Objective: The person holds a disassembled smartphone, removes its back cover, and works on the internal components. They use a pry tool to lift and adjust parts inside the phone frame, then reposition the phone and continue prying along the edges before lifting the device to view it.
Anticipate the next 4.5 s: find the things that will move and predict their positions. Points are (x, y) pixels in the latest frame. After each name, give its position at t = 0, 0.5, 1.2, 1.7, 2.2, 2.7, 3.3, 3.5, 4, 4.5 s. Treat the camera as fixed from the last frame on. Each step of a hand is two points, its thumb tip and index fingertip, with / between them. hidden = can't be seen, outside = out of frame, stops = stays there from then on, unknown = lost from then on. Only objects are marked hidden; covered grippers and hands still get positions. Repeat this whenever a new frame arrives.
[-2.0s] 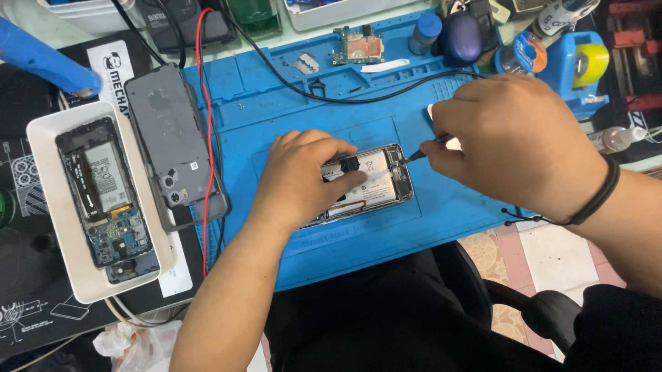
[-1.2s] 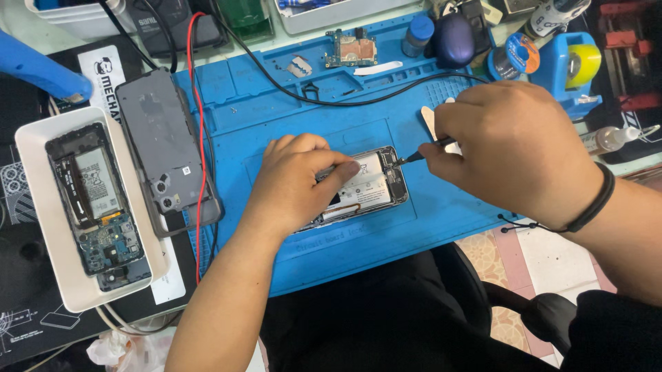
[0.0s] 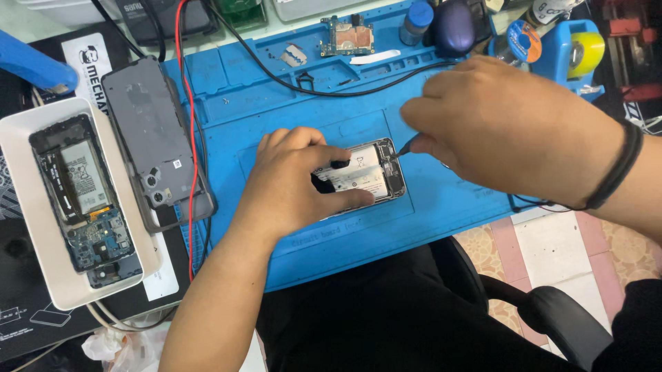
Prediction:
precision screwdriver: (422, 141) (430, 138) (453, 140) (450, 148) (429, 159) (428, 164) (430, 156) (432, 156) (433, 154) (448, 158)
left hand: (366, 209)/(346, 158) (366, 204)/(347, 158) (365, 201)/(350, 157) (365, 204)/(347, 159) (363, 204)/(347, 158) (356, 233)/(351, 148) (355, 224)/(350, 141) stops
right hand: (416, 147)/(431, 125) (433, 145)/(420, 114) (458, 151)/(458, 133) (449, 158)/(455, 142) (416, 174)/(437, 146) (423, 168)/(437, 151) (423, 172)/(408, 129) (422, 162)/(403, 119) (427, 159)/(403, 119) (445, 174)/(439, 161)

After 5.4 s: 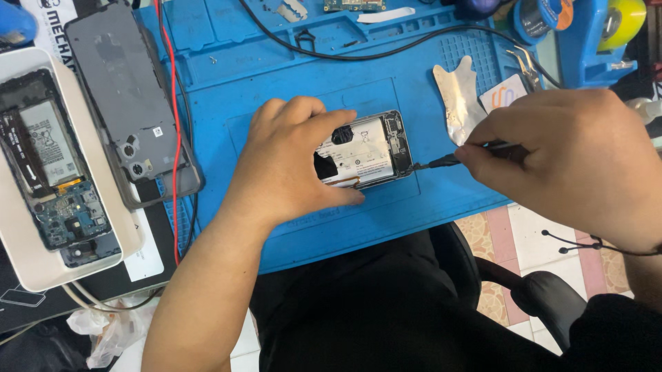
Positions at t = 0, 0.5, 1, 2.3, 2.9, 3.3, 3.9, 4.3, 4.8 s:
precision screwdriver: (471, 156) (442, 163) (452, 156) (466, 153) (475, 151) (441, 173) (447, 157) (445, 162) (458, 158)
right hand: (468, 157)/(485, 148) (448, 168)/(448, 155) (443, 173)/(421, 130) (468, 138)/(468, 152) (469, 145)/(488, 142) (428, 183)/(460, 176) (428, 172)/(403, 123) (440, 183)/(434, 136) (452, 183)/(450, 159)

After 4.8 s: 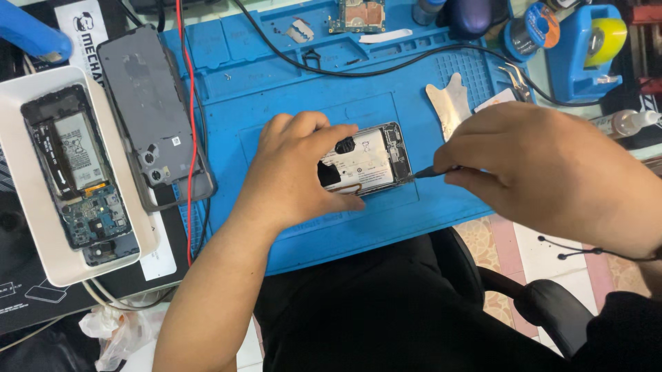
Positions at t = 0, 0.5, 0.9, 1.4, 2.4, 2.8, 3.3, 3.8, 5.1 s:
precision screwdriver: (455, 166) (462, 170) (448, 171) (444, 177) (471, 183) (465, 173) (376, 106) (346, 80) (332, 89)
left hand: (357, 211)/(352, 131) (375, 205)/(371, 163) (378, 184)/(372, 170) (358, 187)/(343, 150) (368, 268)/(364, 258) (374, 258)/(368, 258) (313, 143)/(309, 136) (294, 100)/(289, 79) (329, 201)/(238, 133)
right hand: (449, 191)/(447, 168) (468, 170)/(467, 162) (455, 166)/(453, 165) (451, 166)/(457, 174) (483, 169)/(489, 184) (475, 160)/(479, 174) (380, 102)/(387, 93) (340, 83)/(346, 74) (371, 191)/(368, 116)

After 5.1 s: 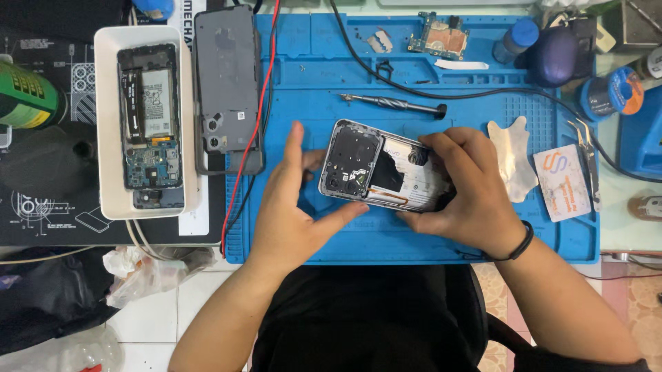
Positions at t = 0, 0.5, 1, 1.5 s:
opened smartphone with exposed white battery: (385, 168) (373, 156) (362, 156) (366, 163)
left hand: (363, 211)/(296, 124) (360, 184)/(335, 142) (346, 184)/(326, 142) (350, 188)/(337, 138)
right hand: (405, 211)/(423, 139) (405, 218)/(438, 128) (459, 181)/(433, 165) (448, 180)/(421, 169)

